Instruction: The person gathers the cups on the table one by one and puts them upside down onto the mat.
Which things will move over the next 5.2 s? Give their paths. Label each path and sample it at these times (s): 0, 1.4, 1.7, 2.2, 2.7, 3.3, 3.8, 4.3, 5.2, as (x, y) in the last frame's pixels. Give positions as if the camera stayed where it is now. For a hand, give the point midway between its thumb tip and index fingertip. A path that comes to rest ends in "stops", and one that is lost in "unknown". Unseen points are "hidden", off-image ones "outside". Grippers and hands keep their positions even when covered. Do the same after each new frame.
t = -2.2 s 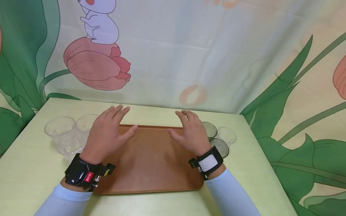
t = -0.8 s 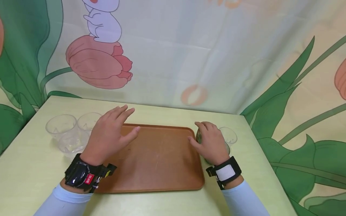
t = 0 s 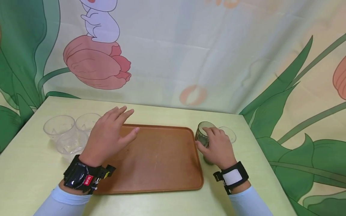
smoky gray glass cup: (214, 154) (214, 154) (214, 154) (214, 154) (212, 154) (207, 168) (206, 167) (208, 151) (199, 151)
right hand: (193, 132) (201, 137) (201, 137) (201, 140) (200, 141) (199, 144) (200, 144) (199, 138) (195, 136)

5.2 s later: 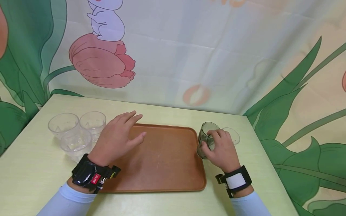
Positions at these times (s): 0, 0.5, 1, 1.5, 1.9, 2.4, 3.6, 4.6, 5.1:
smoky gray glass cup: (208, 146) (204, 144) (201, 141) (197, 139) (194, 139) (192, 137) (184, 135) (175, 137) (172, 139)
left hand: (143, 123) (143, 123) (145, 124) (146, 125) (147, 125) (148, 126) (152, 129) (157, 134) (158, 137)
right hand: (198, 135) (195, 132) (193, 130) (191, 129) (189, 128) (188, 127) (182, 125) (175, 127) (172, 127)

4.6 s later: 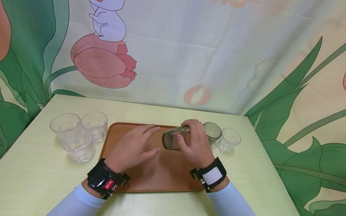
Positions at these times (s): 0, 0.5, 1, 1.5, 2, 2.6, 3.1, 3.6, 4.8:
smoky gray glass cup: (176, 138) (173, 139) (171, 140) (169, 140) (169, 140) (169, 140) (170, 139) (170, 139) (167, 135)
right hand: (176, 127) (173, 128) (172, 128) (170, 130) (169, 136) (174, 137) (173, 136) (172, 136) (186, 141)

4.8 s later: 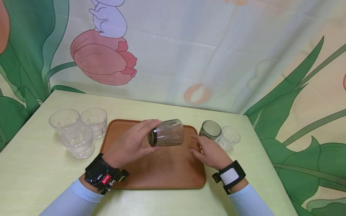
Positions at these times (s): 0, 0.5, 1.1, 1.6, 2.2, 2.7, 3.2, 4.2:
smoky gray glass cup: (167, 133) (166, 133) (165, 132) (164, 131) (157, 129) (149, 124) (141, 122) (130, 123)
left hand: (158, 133) (157, 132) (156, 132) (156, 131) (151, 129) (145, 125) (139, 121) (131, 118)

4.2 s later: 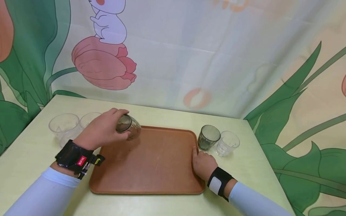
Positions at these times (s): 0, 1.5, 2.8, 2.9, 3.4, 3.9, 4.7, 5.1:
smoky gray glass cup: (128, 127) (125, 131) (120, 129) (121, 129) (118, 127) stops
left hand: (130, 122) (129, 124) (125, 122) (125, 121) (125, 121) (131, 120) (144, 121) (145, 123)

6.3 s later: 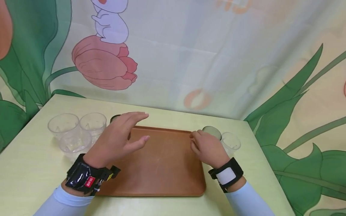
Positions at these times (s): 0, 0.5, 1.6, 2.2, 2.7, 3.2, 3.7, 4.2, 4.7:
left hand: (147, 124) (148, 126) (151, 128) (152, 129) unknown
right hand: (185, 136) (174, 128) unknown

